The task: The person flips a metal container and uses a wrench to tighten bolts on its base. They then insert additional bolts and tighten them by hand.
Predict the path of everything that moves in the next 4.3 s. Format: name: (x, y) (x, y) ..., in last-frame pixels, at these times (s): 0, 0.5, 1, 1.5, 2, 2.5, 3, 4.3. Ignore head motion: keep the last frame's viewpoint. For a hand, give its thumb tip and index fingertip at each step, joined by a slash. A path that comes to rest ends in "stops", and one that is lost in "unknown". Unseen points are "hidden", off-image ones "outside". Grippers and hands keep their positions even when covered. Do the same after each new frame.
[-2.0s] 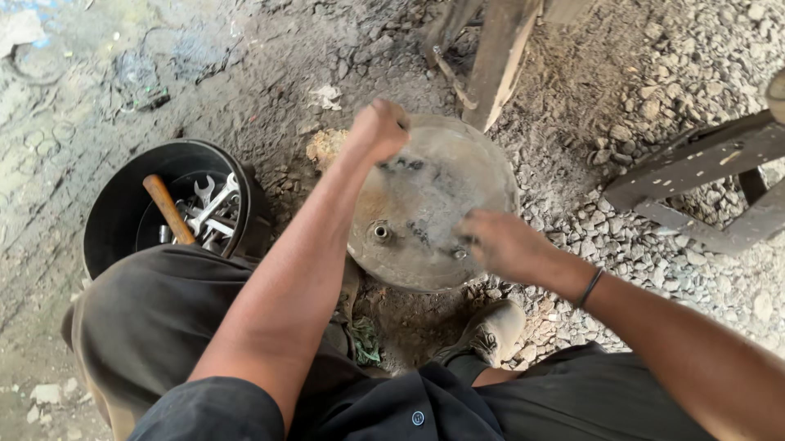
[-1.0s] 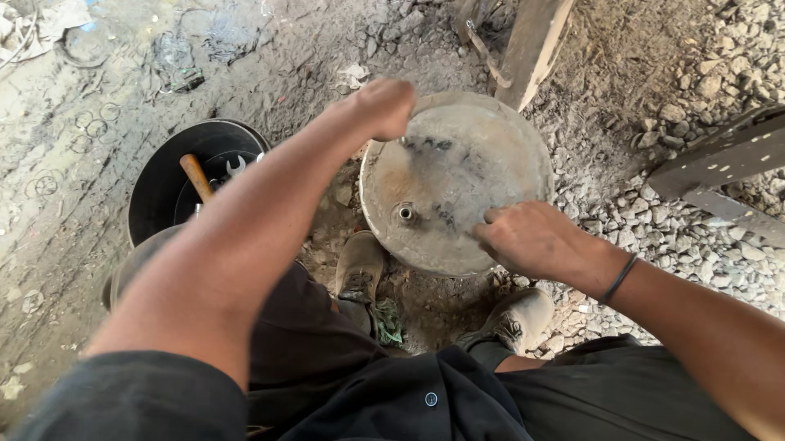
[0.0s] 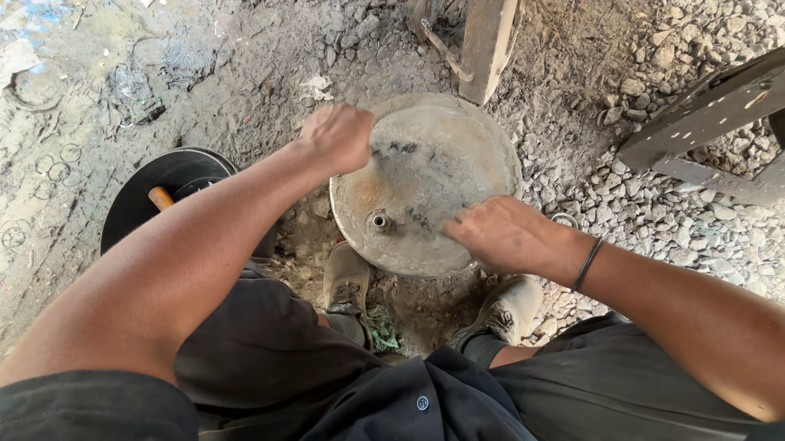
left hand: (341, 144)/(349, 146) (341, 141)/(356, 149) (337, 135)/(353, 147) (353, 145)/(368, 134) (369, 140)/(349, 138) (347, 141)/(357, 133) (361, 143)/(352, 146) (369, 146)/(343, 152)
right hand: (479, 233)/(447, 224) (464, 254)/(458, 229) (476, 239)/(470, 230) (470, 247)/(462, 220) (475, 228)/(467, 232) (465, 254)/(466, 223) (466, 253)/(486, 235) (472, 236)/(469, 230)

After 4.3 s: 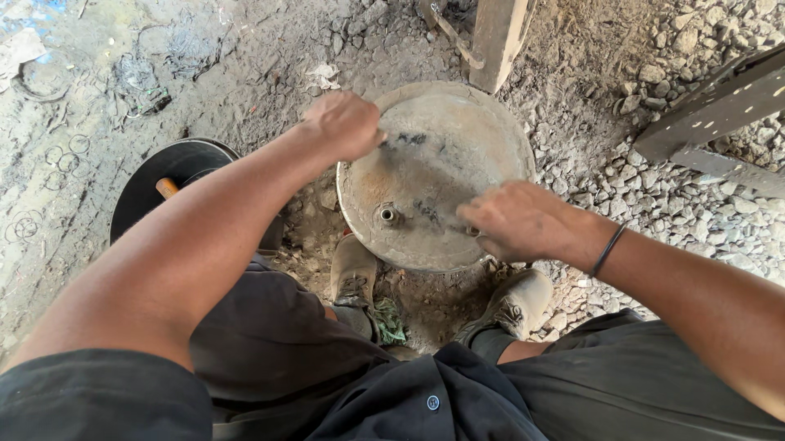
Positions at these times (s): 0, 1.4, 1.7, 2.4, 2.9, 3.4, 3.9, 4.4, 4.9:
left hand: (377, 138)/(350, 144) (383, 143)/(351, 149) (379, 143)/(351, 145) (387, 137)/(352, 140) (390, 143)/(354, 134) (393, 145)/(352, 137) (383, 146)/(348, 143) (390, 136)/(354, 148) (382, 152)/(348, 148)
right hand: (483, 229)/(480, 222) (473, 245)/(487, 224) (469, 242)/(494, 227) (470, 236)/(483, 224) (467, 235)/(483, 226) (471, 240)/(479, 227) (468, 241)/(490, 227) (468, 243)/(490, 228) (467, 240)/(496, 234)

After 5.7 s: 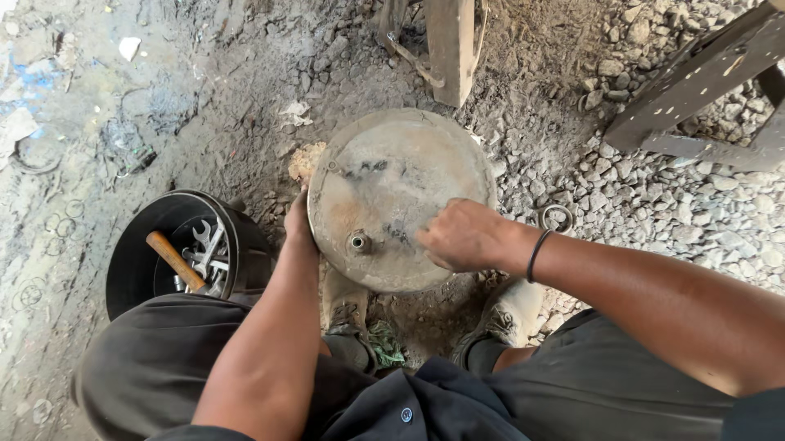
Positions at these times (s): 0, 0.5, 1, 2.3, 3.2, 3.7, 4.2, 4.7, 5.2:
grey cylindrical metal container: (402, 200) (420, 190) (429, 167) (458, 161) (482, 174) (458, 182) (386, 223) (428, 212) (485, 204)
left hand: (305, 186)/(320, 191) (308, 176)/(327, 183) (333, 83)/(348, 88) (355, 184)/(383, 170) (393, 167)/(418, 163) (363, 154)/(384, 147) (288, 164)/(307, 160) (330, 125)/(348, 127) (557, 46)/(546, 55)
right hand: (435, 240)/(444, 242) (456, 226)/(482, 218) (503, 145)/(537, 151) (554, 103)/(544, 122) (608, 136)/(606, 131) (597, 160)/(586, 155) (494, 245)/(473, 246) (541, 247)/(516, 229) (642, 198)/(619, 200)

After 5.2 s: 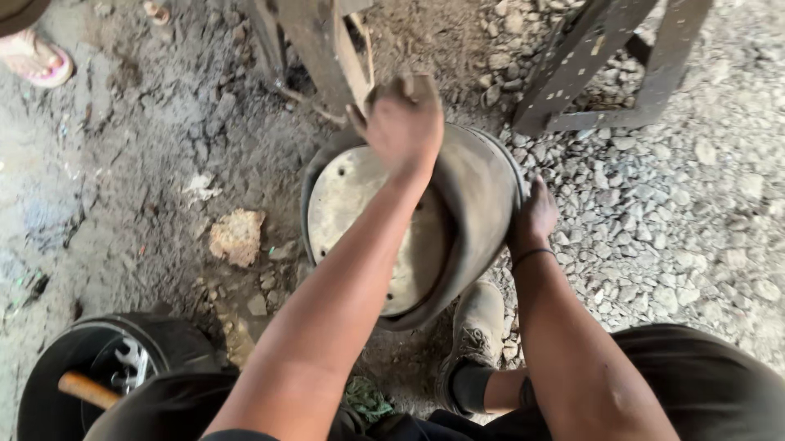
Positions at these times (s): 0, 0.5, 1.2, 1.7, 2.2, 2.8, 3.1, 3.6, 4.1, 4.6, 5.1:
grey cylindrical metal container: (411, 223) (469, 197) (455, 151) (436, 168) stops
black tool bucket: (108, 382) (108, 382) (108, 382) (108, 382) (120, 371) (186, 305) stops
shiny open-ended wrench: (121, 377) (121, 377) (121, 377) (121, 377) (121, 377) (129, 343) (133, 324) (141, 291) (132, 290) stops
left hand: (419, 72)/(415, 79) (450, 111)/(447, 113) (189, 166)/(176, 138) (129, 362)/(134, 372) (237, 336)/(223, 334) (250, 301)/(254, 293) (262, 298)/(266, 285) (249, 282)/(249, 270) (254, 298)/(261, 283) (261, 286)/(265, 286) (269, 299)/(266, 300)
right hand: (543, 176)/(527, 182) (571, 152)/(550, 156) (432, 152)/(439, 136) (333, 241)/(331, 231) (291, 288)/(286, 272) (280, 310)/(283, 297) (283, 310)/(285, 298) (284, 310)/(285, 301) (276, 313)/(281, 304) (263, 265)/(267, 280) (272, 276)/(275, 289)

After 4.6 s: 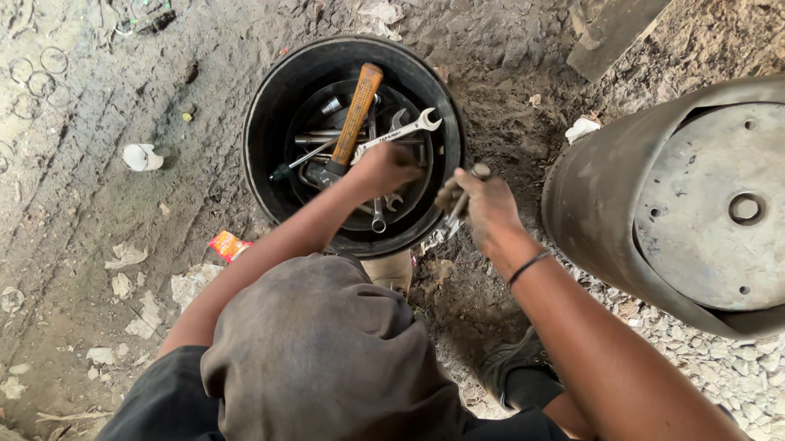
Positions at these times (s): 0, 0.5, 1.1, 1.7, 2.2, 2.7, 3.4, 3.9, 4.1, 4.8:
bunch of steel bolts: (466, 194) (455, 208) (462, 186) (473, 203) (467, 174) (470, 203) (478, 217) (488, 228) (494, 230) (654, 93)
left hand: (415, 179)/(415, 180) (394, 190)/(387, 187) (445, 169)/(439, 164) (416, 163)/(419, 162) (443, 164)/(443, 165) (385, 199)/(379, 196) (380, 172)/(373, 174) (378, 173)/(374, 172) (373, 171)/(371, 176) (667, 68)/(628, 48)
right hand: (459, 169)/(449, 187) (451, 185)/(442, 199) (454, 175)/(444, 185) (456, 193)/(460, 186) (444, 180)/(451, 171) (448, 200)/(452, 199) (455, 215)/(463, 221) (467, 230)/(471, 233) (473, 228)/(476, 228) (667, 102)/(615, 93)

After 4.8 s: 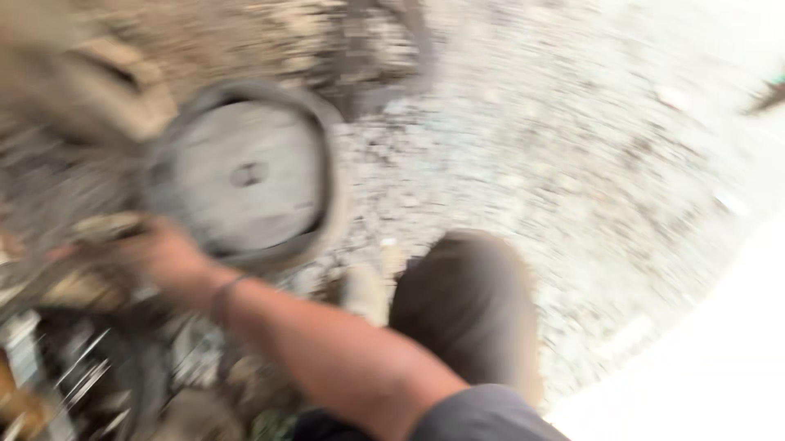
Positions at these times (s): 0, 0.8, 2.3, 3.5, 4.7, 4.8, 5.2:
bunch of steel bolts: (108, 228) (226, 158) (226, 179) (263, 187) stops
left hand: (122, 206)/(120, 203) (213, 126)/(210, 133) (248, 174)/(261, 175) stops
right hand: (106, 231)/(95, 241) (219, 175)/(220, 168) (208, 174)/(220, 148) (332, 118)/(331, 109) (324, 123)/(325, 118) (323, 128)/(327, 123) (320, 124)/(321, 100)

